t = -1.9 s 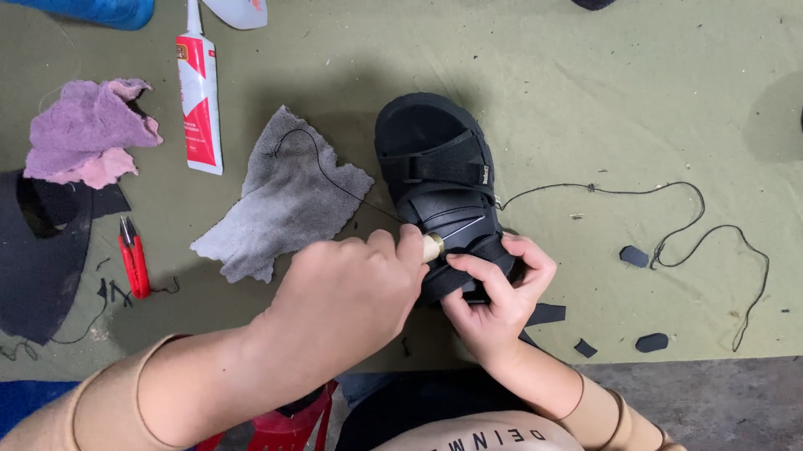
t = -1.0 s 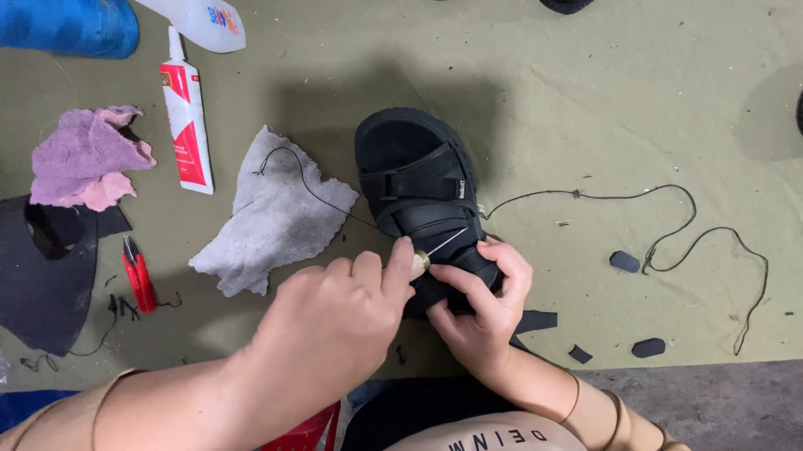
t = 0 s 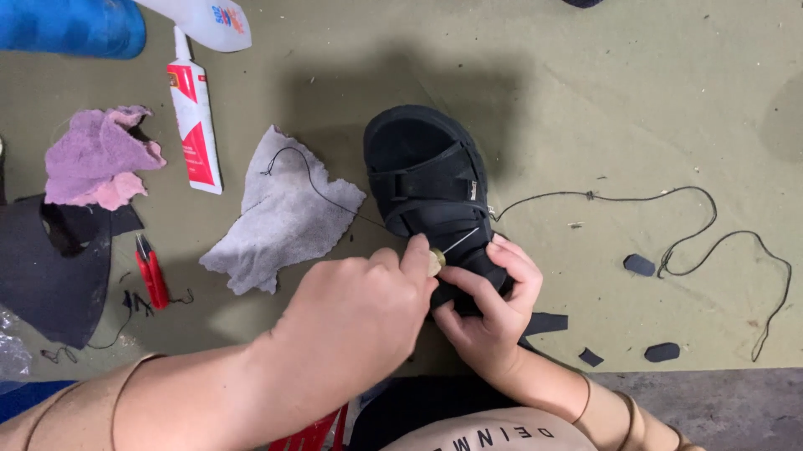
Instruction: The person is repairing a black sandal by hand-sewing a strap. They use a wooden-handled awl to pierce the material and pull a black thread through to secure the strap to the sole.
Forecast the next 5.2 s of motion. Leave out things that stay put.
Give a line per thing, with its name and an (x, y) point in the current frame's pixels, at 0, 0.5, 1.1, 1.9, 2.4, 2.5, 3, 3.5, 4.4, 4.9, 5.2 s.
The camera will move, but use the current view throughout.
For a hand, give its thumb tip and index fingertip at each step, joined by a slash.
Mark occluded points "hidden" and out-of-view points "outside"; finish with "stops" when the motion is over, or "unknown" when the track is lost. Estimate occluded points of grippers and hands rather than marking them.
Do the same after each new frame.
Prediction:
black sandal: (433, 205) (434, 209) (434, 200) (434, 198) (433, 197) (433, 197) (429, 196) (405, 216) (367, 239) stops
wooden-handled awl: (434, 261) (437, 272) (451, 253) (447, 245) (449, 243) (449, 242) (444, 238) (376, 258) (343, 286) (355, 281) (345, 281)
left hand: (427, 282)/(413, 241) (403, 300)/(424, 251) (444, 266)/(420, 280) (443, 263)/(419, 273) (444, 262)/(423, 271) (444, 259)/(421, 272) (440, 251)/(413, 267) (365, 273)/(371, 247) (358, 304)/(355, 258) (347, 292)/(370, 248) (336, 288)/(363, 250)
right hand: (461, 288)/(447, 272) (466, 292)/(449, 277) (449, 272)/(450, 271) (461, 271)/(446, 269) (452, 266)/(447, 267) (460, 268)/(447, 267) (462, 277)/(443, 264) (433, 301)/(407, 298) (372, 329)/(370, 332) (398, 297)/(399, 320) (394, 299)/(395, 323)

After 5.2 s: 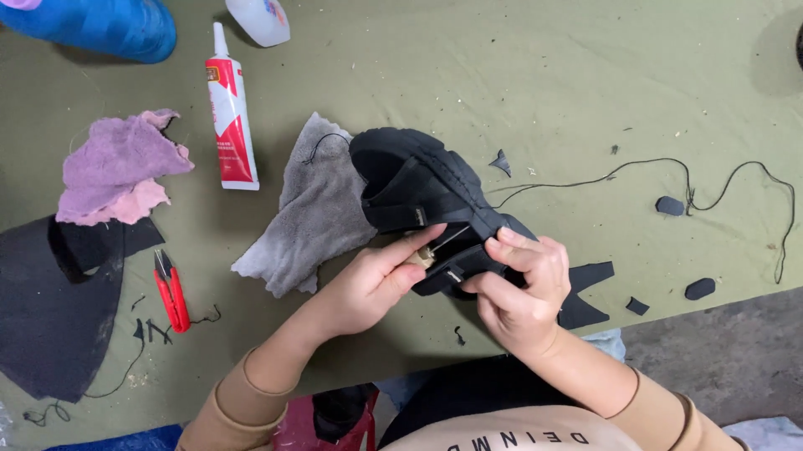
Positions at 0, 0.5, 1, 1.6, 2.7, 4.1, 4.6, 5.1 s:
black sandal: (434, 210) (438, 206) (441, 200) (448, 201) (473, 177) (454, 178) (466, 175) (479, 220)
wooden-handled awl: (423, 257) (434, 252) (434, 245) (450, 251) (475, 206) (475, 198) (475, 201) (440, 242)
left hand: (416, 265)/(437, 224) (434, 267)/(440, 214) (425, 256)/(440, 214) (455, 268)/(446, 226) (479, 222)/(453, 223) (477, 211)/(456, 229) (475, 215)/(456, 225) (429, 258)/(438, 250)
right hand: (477, 265)/(475, 293) (498, 251)/(483, 278) (507, 248)/(487, 276) (525, 253)/(497, 271) (546, 222)/(527, 249) (534, 222)/(509, 244) (528, 224)/(513, 248) (566, 238)/(547, 150)

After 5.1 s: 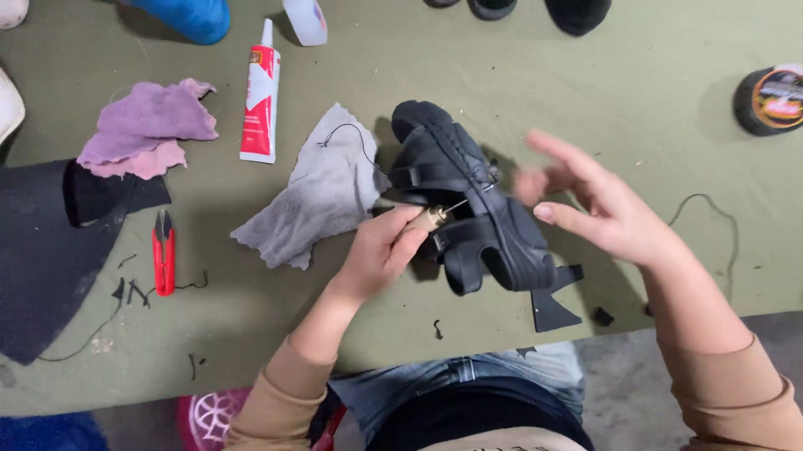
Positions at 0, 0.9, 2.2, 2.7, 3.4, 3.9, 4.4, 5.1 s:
black sandal: (467, 200) (454, 209) (446, 195) stops
wooden-handled awl: (430, 218) (419, 231) (417, 218) stops
long black thread: (693, 197) (639, 209) (497, 183) (485, 195) (475, 195) (473, 197) (466, 200) (490, 169)
left hand: (419, 230)/(427, 227) (411, 245)/(408, 222) (411, 231)/(403, 212) (413, 230)/(407, 213) stops
right hand: (542, 213)/(530, 137) (537, 229)/(504, 218) (518, 181)/(523, 181) (504, 205)/(516, 191) (499, 209)/(503, 177) (503, 204)/(501, 202) (495, 204)/(490, 204) (499, 201)/(496, 197)

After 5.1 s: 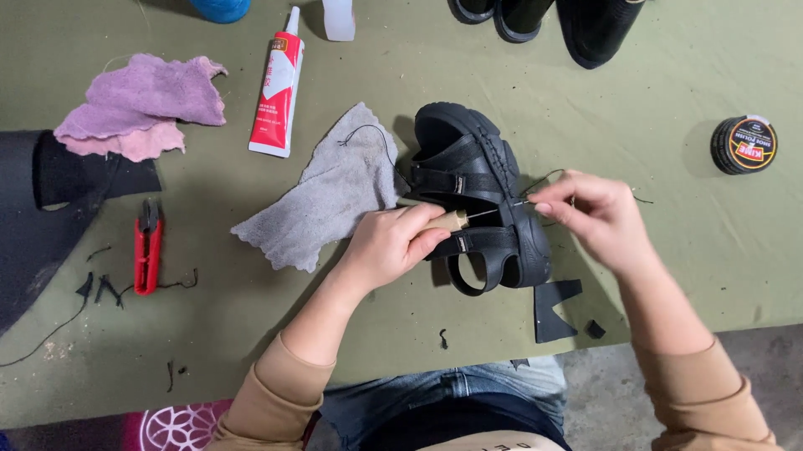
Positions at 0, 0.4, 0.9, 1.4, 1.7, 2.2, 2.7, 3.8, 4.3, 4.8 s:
black sandal: (481, 198) (491, 196) (494, 191) (474, 195) (466, 202) (472, 215) (478, 222) (466, 200) (464, 206) (461, 210)
wooden-handled awl: (453, 220) (463, 222) (491, 228) (470, 230) (465, 240) (460, 245) (458, 243) (476, 244) (468, 252) (461, 257)
long black thread: (550, 175) (587, 181) (681, 220) (681, 220) (681, 220) (681, 220) (644, 210) (601, 186) stops
left hand: (444, 232)/(441, 217) (454, 231)/(453, 222) (483, 232)/(483, 238) (470, 251)/(447, 239) (445, 244)/(458, 264) (444, 246)/(454, 268) (442, 246)/(449, 267) (473, 269)/(455, 249) (458, 263)/(459, 284) (455, 279)/(447, 284)
right hand: (531, 210)/(529, 205) (556, 223)/(538, 213) (519, 228)/(548, 205) (511, 212)/(536, 200) (506, 217)/(526, 207) (507, 227)/(525, 212) (544, 219)/(536, 220) (506, 218)/(528, 205) (504, 221)/(527, 210) (503, 221)/(522, 209)

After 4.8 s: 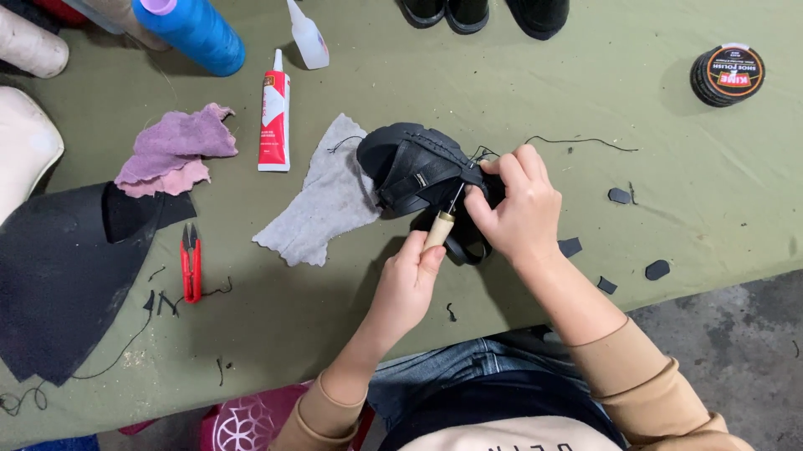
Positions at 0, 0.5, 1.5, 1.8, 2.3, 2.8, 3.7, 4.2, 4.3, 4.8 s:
wooden-handled awl: (440, 227) (438, 232) (438, 238) (435, 246) (425, 239) (413, 236) (419, 236) (419, 239) (420, 242) (172, 249)
left hand: (436, 246)/(434, 255) (433, 250)/(435, 260) (440, 262)/(428, 255) (431, 263)/(435, 276) (423, 256)/(426, 265) (410, 251)/(407, 256) (415, 249)/(411, 262) (413, 252)/(410, 261) (415, 255)/(412, 264) (172, 278)/(217, 285)
right hand: (472, 187)/(486, 173) (471, 190)/(483, 176) (469, 190)/(482, 173) (474, 179)/(486, 160) (476, 188)/(487, 154) (472, 188)/(483, 159) (473, 189)/(482, 165) (474, 187)/(483, 161) (474, 186)/(483, 162) (474, 181)/(524, 127)

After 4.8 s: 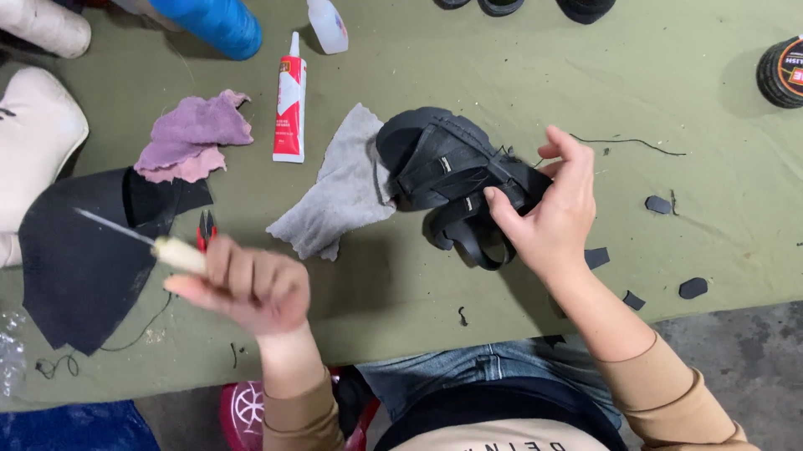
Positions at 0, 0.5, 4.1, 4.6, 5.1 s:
black sandal: (458, 179) (469, 190) (492, 231) (483, 216) (501, 197)
wooden-handled awl: (173, 252) (355, 109) (420, 163) (357, 218) (466, 228)
long black thread: (602, 140) (602, 140) (695, 214) (676, 222) (676, 222)
left hand: (174, 281)/(218, 289) (382, 116)/(387, 107) (448, 171)/(440, 151) (392, 206)/(395, 217) (469, 218)/(469, 198)
right hand: (492, 187)/(551, 132) (546, 177)/(558, 117) outside (501, 259)/(517, 213) (488, 255)/(526, 220)

